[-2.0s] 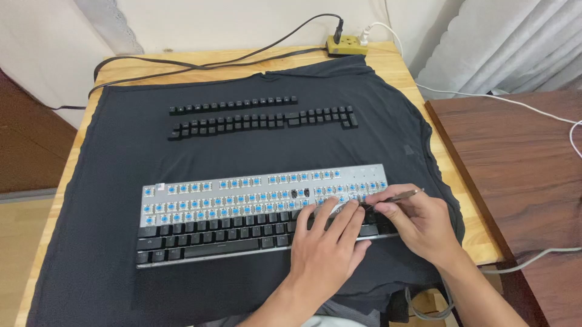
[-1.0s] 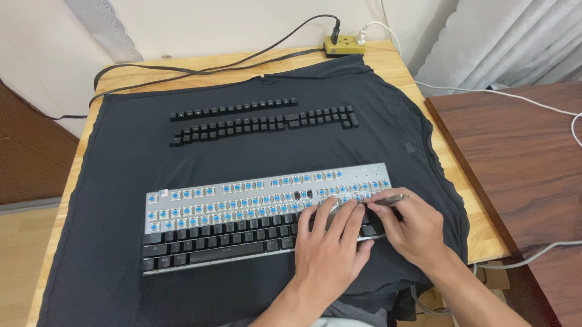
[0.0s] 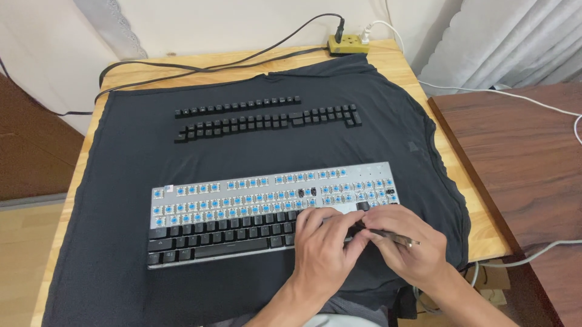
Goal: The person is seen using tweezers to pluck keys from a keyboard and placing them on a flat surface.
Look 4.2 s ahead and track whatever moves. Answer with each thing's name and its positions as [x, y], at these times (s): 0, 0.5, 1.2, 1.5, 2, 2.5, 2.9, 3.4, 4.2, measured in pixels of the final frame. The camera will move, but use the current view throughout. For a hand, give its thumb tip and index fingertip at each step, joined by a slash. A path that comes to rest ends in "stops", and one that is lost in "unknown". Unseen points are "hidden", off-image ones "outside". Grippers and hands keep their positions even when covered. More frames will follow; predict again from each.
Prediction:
metal tweezers (keycap puller): [391, 235] [400, 233] [389, 232] [389, 201] [358, 122] [348, 122] [384, 171] [405, 180] [366, 202]
small black keycap: hidden hidden hidden [369, 197] [358, 167] [348, 141] [342, 123] stops
left hand: [369, 227]/[360, 215] [364, 225]/[362, 211] [351, 221]/[359, 206] [362, 226]/[362, 201] [373, 233]/[367, 212] [371, 232]/[367, 210] [368, 227]/[363, 199] [366, 227]/[362, 206] [363, 227]/[354, 213]
right hand: [369, 232]/[369, 224] [371, 230]/[379, 217] [363, 230]/[361, 215] [376, 203]/[372, 191] [353, 125]/[352, 116] [346, 129]/[343, 119] [377, 175]/[361, 157] [391, 192]/[391, 183] [361, 208]/[359, 200]

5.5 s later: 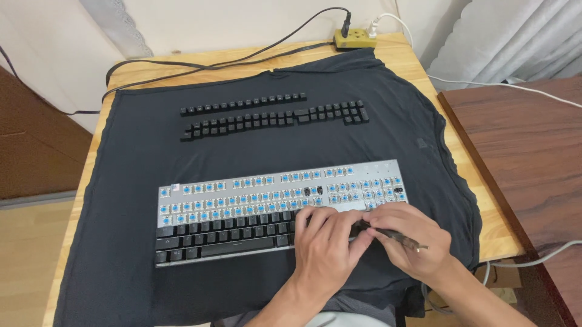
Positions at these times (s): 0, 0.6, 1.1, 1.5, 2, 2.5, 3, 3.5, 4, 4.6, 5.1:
metal tweezers (keycap puller): [397, 236] [403, 241] [403, 239] [401, 244] [411, 186] [359, 123] [346, 120] [373, 179] [389, 183] [412, 170] [333, 210]
small black keycap: hidden hidden [376, 216] [366, 217] [385, 172] [347, 123] [343, 122] [338, 121] stops
left hand: [373, 224]/[360, 220] [362, 225]/[363, 214] [367, 222]/[364, 216] [355, 217]/[363, 207] [374, 228]/[370, 212] [373, 229]/[368, 215] [371, 228]/[366, 214] [354, 232]/[348, 215] [355, 232]/[346, 221] [355, 234]/[334, 207] [310, 220]/[311, 205]
right hand: [370, 232]/[371, 220] [374, 233]/[379, 224] [395, 223]/[387, 228] [368, 229]/[368, 212] [390, 180]/[387, 169] [353, 127]/[350, 119] [342, 124]/[339, 119] [358, 193]/[354, 187] [372, 199]/[371, 188] [397, 180]/[399, 168] [320, 225]/[321, 204]

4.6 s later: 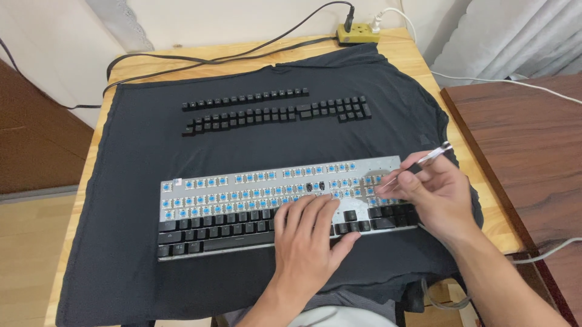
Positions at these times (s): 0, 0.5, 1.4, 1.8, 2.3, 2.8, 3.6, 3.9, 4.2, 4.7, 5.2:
metal tweezers (keycap puller): [416, 167] [336, 207] [324, 194] [325, 195] [328, 196] [335, 181] [329, 163] [349, 112] [340, 97] [304, 115] [305, 114]
wide black Enter keycap: [317, 207] [317, 207] [315, 207] [315, 207] [315, 207] [314, 187] [312, 169] [340, 120] [330, 110] [302, 122] [299, 123]
left hand: [357, 231]/[337, 204] [312, 217]/[313, 202] [309, 224]/[303, 204] [307, 225]/[303, 210] [309, 225]/[300, 205] [315, 193]/[312, 185] [309, 181]/[306, 165] [321, 213]/[320, 204] [316, 213]/[311, 213] [305, 214]/[308, 213] [302, 215]/[302, 215]
right hand: [400, 177]/[402, 165] [322, 222]/[323, 201] [312, 217]/[332, 200] [311, 213]/[333, 206] [316, 212]/[333, 206] [316, 194]/[321, 184] [323, 171]/[318, 161] [342, 128]/[341, 114] [337, 112]/[336, 99] [310, 124]/[309, 116] [308, 125]/[308, 115]

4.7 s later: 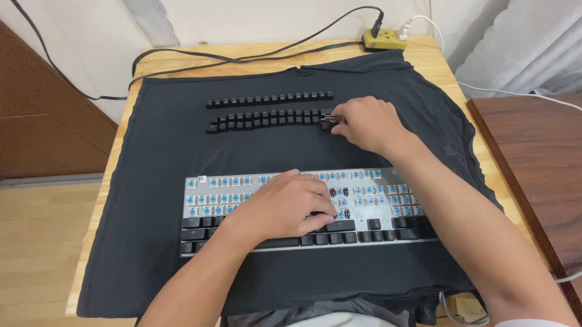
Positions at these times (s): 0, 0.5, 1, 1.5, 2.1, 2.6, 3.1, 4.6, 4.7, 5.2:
metal tweezers (keycap puller): [331, 118] [332, 117] [350, 152] [362, 188] [322, 223] [332, 214] [334, 219] [348, 211] [349, 211] [356, 210]
small black keycap: hidden hidden [316, 214] hidden hidden hidden hidden [324, 217] [324, 217] [339, 193]
left hand: [333, 218]/[334, 218] [330, 219]/[329, 219] [326, 221]/[330, 215] [325, 223]/[327, 213] [320, 236]/[313, 218] [325, 220]/[317, 207] [319, 222]/[319, 211] [328, 223]/[317, 215] [330, 223]/[319, 219] [312, 219]/[317, 209]
right hand: [337, 128]/[336, 119] [335, 128]/[335, 118] [338, 159]/[325, 147] [342, 203]/[340, 197] [321, 221]/[315, 216] [328, 219]/[321, 218] [327, 221]/[326, 215] [335, 218]/[328, 211] [330, 220]/[328, 213] [352, 212]/[351, 221]

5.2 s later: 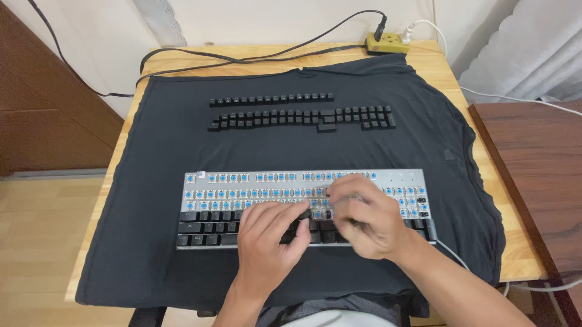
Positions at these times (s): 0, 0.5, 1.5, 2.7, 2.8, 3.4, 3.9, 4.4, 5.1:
metal tweezers (keycap puller): [344, 209] [328, 246] [312, 126] [318, 195] [315, 205] [295, 224] [295, 220] [309, 210] [317, 217]
small black keycap: [328, 193] hidden hidden [313, 127] stops
left hand: [302, 217]/[307, 208] [299, 218]/[305, 206] [312, 223]/[316, 216] [294, 223]/[298, 208] [294, 223]/[298, 209] [284, 222]/[291, 211] [281, 222]/[291, 211] [286, 221]/[294, 211] [300, 226]/[290, 218]
right hand: [340, 211]/[339, 220] [310, 222]/[307, 215] [313, 130]/[314, 126] [309, 207]/[307, 204] [305, 214]/[302, 208] [295, 226]/[288, 223] [295, 221]/[291, 216] [308, 216]/[305, 211] [303, 224]/[297, 216]

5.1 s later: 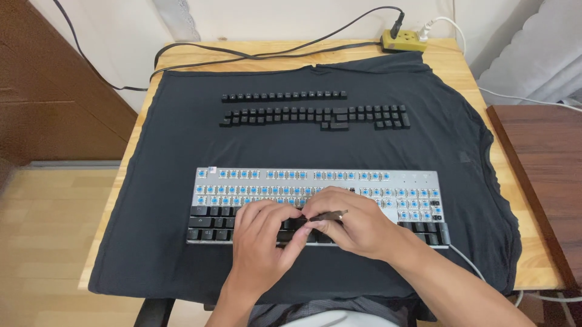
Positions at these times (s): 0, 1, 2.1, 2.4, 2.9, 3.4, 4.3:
metal tweezers (keycap puller): [326, 216] [343, 236] [324, 150] [317, 136] [322, 123] [328, 159] [315, 208]
small black keycap: [305, 219] hidden hidden [312, 126] [310, 126] stops
left hand: [308, 225]/[298, 217] [301, 223]/[298, 215] [299, 224]/[304, 216] [300, 225]/[303, 218] [304, 226]/[307, 215] [300, 221]/[298, 208] [280, 217]/[290, 210]
right hand: [312, 223]/[307, 214] [339, 213]/[326, 222] [318, 138]/[317, 127] [318, 126]/[314, 121] [320, 120]/[315, 108] [315, 178]/[309, 165] [299, 217]/[296, 214]

